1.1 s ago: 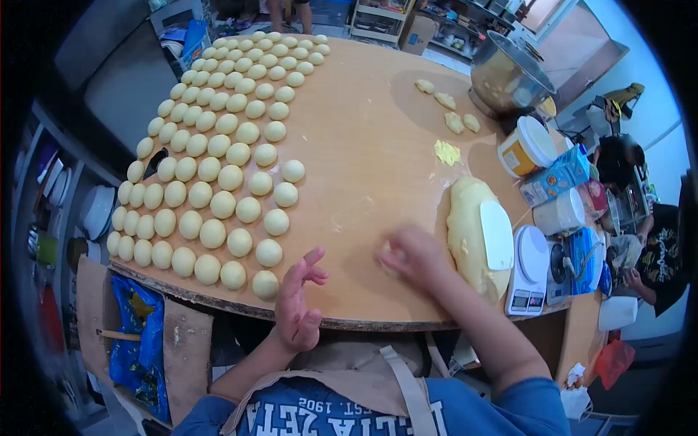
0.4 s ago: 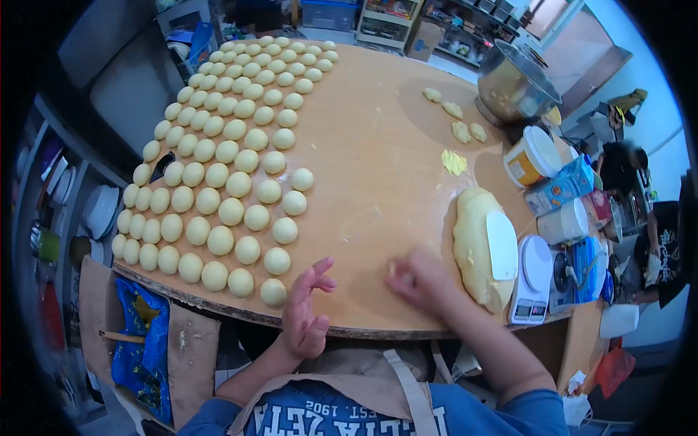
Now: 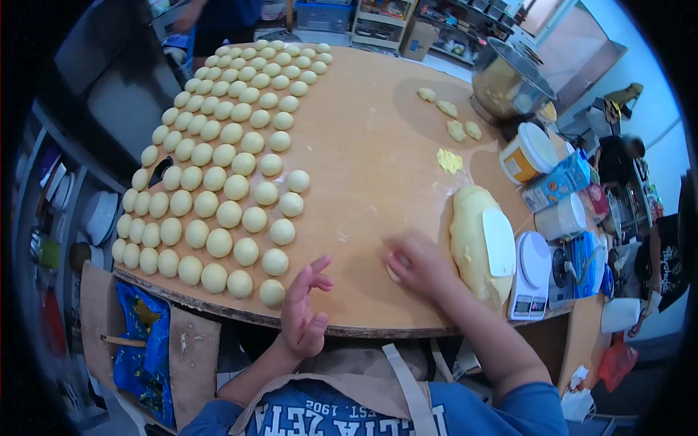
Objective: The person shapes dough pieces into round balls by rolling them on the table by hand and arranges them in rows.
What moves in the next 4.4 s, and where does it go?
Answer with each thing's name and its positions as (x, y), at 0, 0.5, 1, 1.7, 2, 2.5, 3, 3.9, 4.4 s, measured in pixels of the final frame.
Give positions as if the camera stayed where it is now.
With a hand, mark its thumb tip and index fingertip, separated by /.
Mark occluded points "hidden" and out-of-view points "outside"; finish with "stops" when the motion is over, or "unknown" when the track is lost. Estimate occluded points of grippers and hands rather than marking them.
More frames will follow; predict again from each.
small pale yellow dough ball: (397, 268) (361, 262) (388, 292) (387, 292) (395, 267) (399, 286) (404, 268) (386, 293) (409, 270)
left hand: (322, 324)/(301, 263) (322, 316)/(302, 258) (323, 317)/(299, 257) (326, 310)/(305, 258) (329, 311)/(309, 258) (327, 310)/(305, 259) (333, 312)/(314, 258) unknown
right hand: (381, 265)/(380, 251) (342, 263)/(338, 241) (365, 300)/(362, 278) (363, 298)/(372, 278) (373, 269)/(378, 234) (388, 311)/(381, 302) (391, 280)/(402, 266) (363, 299)/(376, 290) (383, 275)/(397, 267)

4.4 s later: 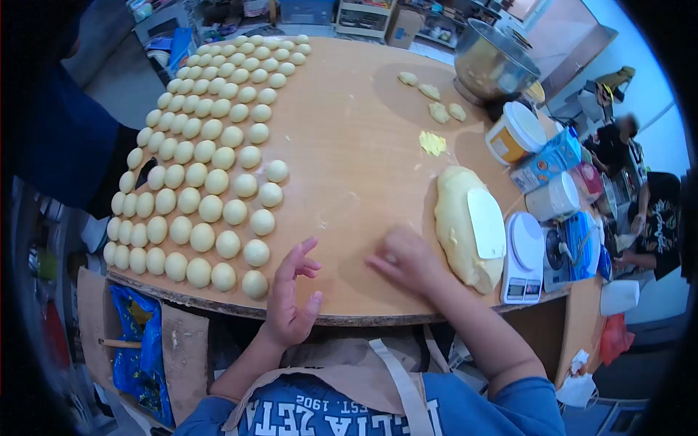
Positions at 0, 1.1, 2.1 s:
small pale yellow dough ball: (392, 255) (392, 256) (392, 274)
right hand: (365, 261)/(379, 252) (372, 263)/(384, 249) (372, 285)/(384, 268)

